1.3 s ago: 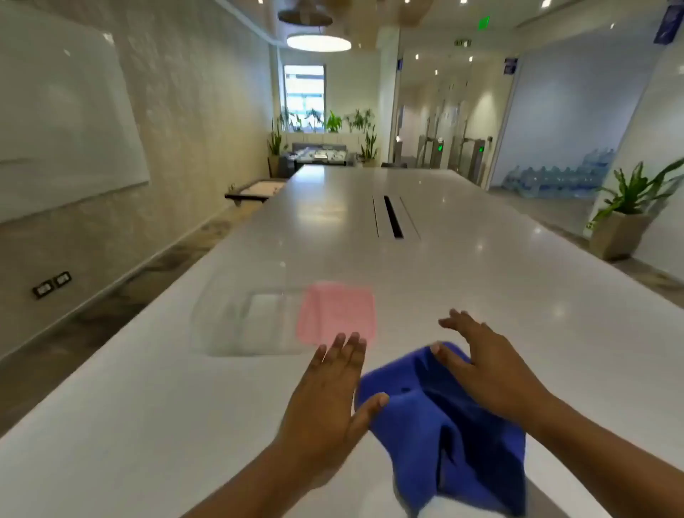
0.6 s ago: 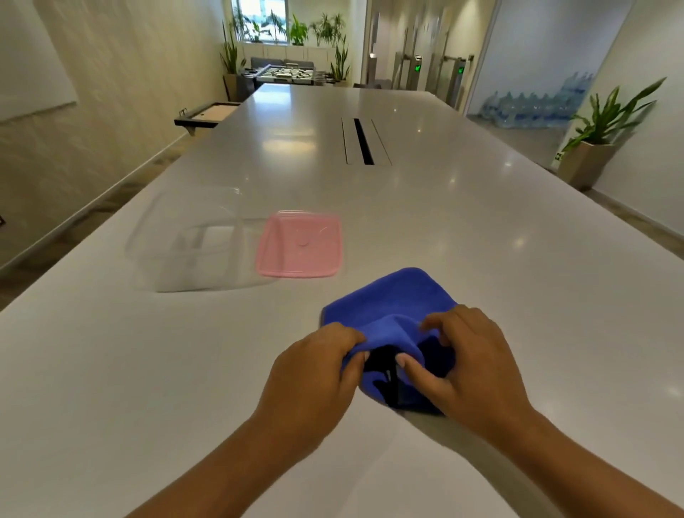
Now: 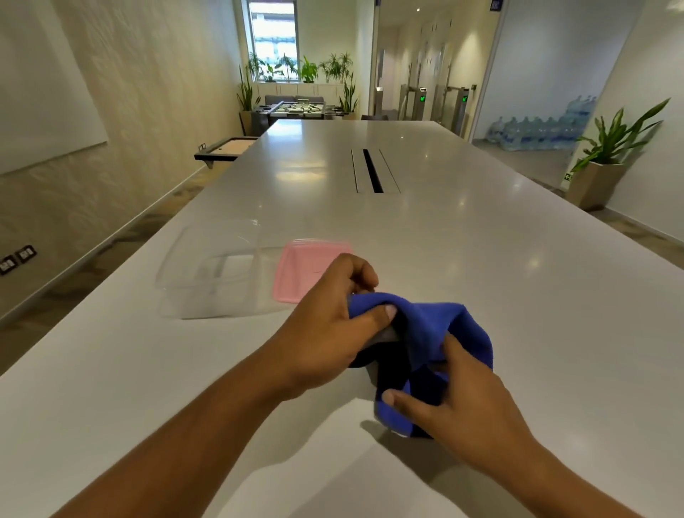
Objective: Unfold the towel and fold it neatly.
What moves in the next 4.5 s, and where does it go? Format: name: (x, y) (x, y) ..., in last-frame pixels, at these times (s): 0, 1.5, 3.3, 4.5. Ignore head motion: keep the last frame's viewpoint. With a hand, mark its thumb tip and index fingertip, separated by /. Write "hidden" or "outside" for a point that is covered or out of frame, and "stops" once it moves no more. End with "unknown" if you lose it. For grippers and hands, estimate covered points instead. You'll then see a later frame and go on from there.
blue and grey towel: (422, 347) (234, 304) (390, 294) (388, 378)
left hand: (392, 305)/(381, 290) (155, 110)/(142, 92) (192, 133)/(191, 126) (259, 431)/(265, 414)
right hand: (383, 396)/(405, 335) (559, 278)/(541, 229) (558, 121)/(551, 134) (535, 366)/(523, 350)

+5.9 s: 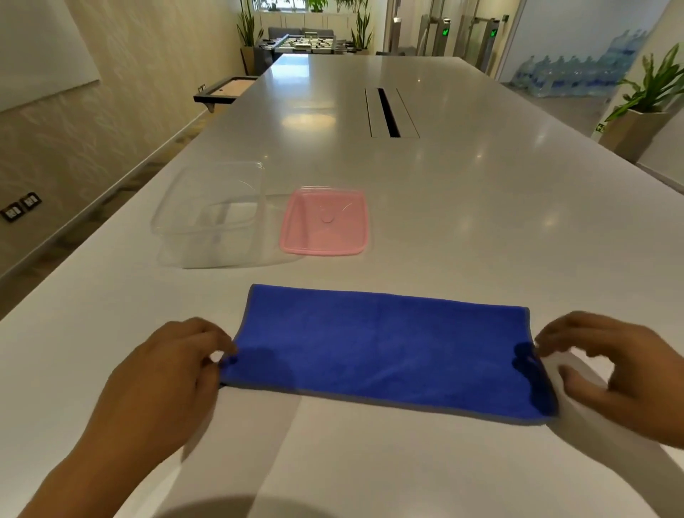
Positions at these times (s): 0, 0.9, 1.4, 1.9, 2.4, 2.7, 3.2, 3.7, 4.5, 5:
blue and grey towel: (387, 350) (382, 346) (404, 346) (439, 338) (372, 344) (353, 346) (384, 329) (375, 341) stops
left hand: (211, 367)/(233, 358) (350, 353)/(331, 295) (300, 344)/(284, 296) (262, 332)/(269, 306) (282, 333)/(279, 309) (297, 339)/(298, 300) (296, 338)/(293, 299) (302, 291)/(301, 261) (341, 348)/(333, 303) (320, 364)/(307, 321)
right hand: (552, 371)/(529, 351) (437, 326)/(442, 283) (490, 317)/(530, 313) (548, 289)/(580, 265) (375, 315)/(373, 247) (318, 333)/(317, 285) (301, 345)/(308, 326) (376, 221)/(363, 229) (411, 312)/(432, 271) (398, 290)/(413, 255)

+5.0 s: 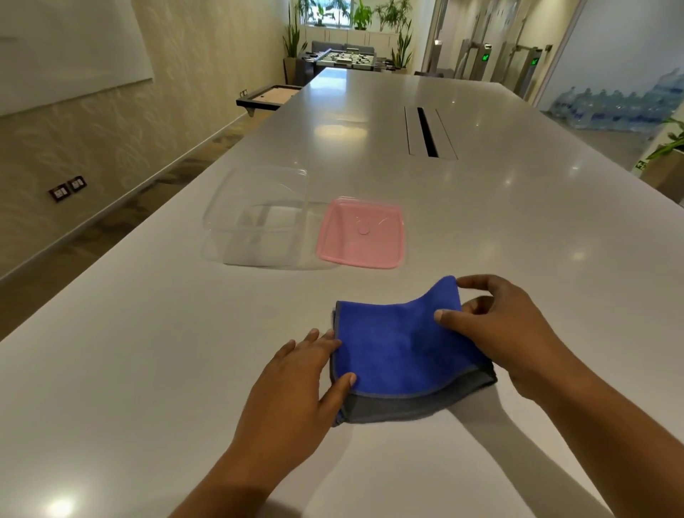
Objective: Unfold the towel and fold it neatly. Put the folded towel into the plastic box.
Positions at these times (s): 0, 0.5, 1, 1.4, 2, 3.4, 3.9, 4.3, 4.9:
blue and grey towel: (406, 355) (359, 361) (357, 359) (366, 369) (364, 358) (255, 177) (263, 193) (265, 217) (266, 223)
left hand: (356, 373)/(342, 329) (346, 371)/(346, 352) (328, 342)/(342, 312) (376, 323)/(383, 302) (374, 372)/(359, 297) (235, 171)/(236, 151) (239, 189)/(255, 186) (246, 211)/(251, 209) (251, 236)/(261, 211)
right hand: (437, 309)/(454, 277) (324, 339)/(347, 294) (341, 318)/(348, 352) (370, 346)/(362, 350) (366, 348)/(368, 299) (276, 177)/(269, 164) (288, 183)/(269, 190) (271, 219)/(274, 219) (266, 233)/(286, 213)

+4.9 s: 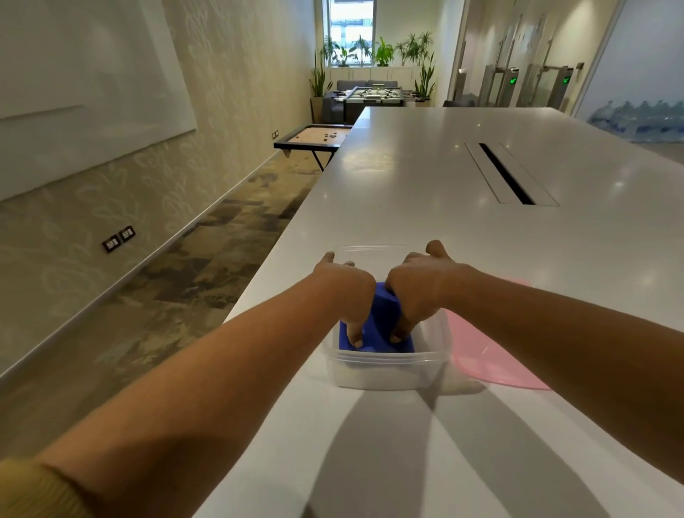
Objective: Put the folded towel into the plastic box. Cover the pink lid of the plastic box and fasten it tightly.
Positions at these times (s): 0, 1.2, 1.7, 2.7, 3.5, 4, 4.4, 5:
blue and grey towel: (377, 320) (376, 336) stops
pink plastic lid: (495, 344) (499, 321) (516, 320) (404, 251) (381, 295) (382, 298) stops
left hand: (363, 342)/(363, 299) (310, 328)/(302, 306) (312, 336)/(303, 310) (333, 238)/(330, 235) (331, 273)/(332, 278) (331, 280)/(325, 276) (346, 251)/(316, 254) (372, 266)/(338, 238)
right hand: (384, 338)/(397, 303) (453, 344)/(467, 336) (477, 334)/(479, 341) (498, 250)/(480, 248) (434, 292)/(431, 296) (438, 297)/(445, 286) (417, 233)/(418, 264) (411, 248)/(409, 269)

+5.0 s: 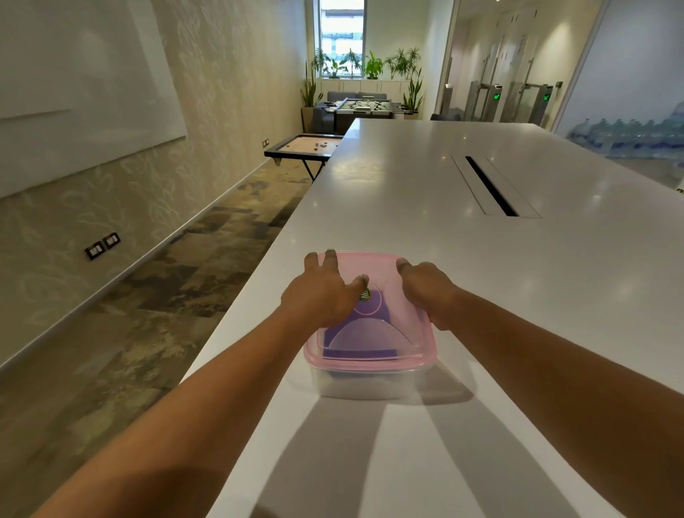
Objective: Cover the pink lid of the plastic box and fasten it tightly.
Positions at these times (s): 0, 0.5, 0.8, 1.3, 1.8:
left hand: (364, 274)/(331, 247) (370, 279)/(332, 242) (376, 314)/(348, 279) stops
right hand: (401, 257)/(400, 277) (404, 256)/(401, 286) (409, 305)/(413, 330) (414, 309)/(408, 336) (416, 312)/(411, 333)

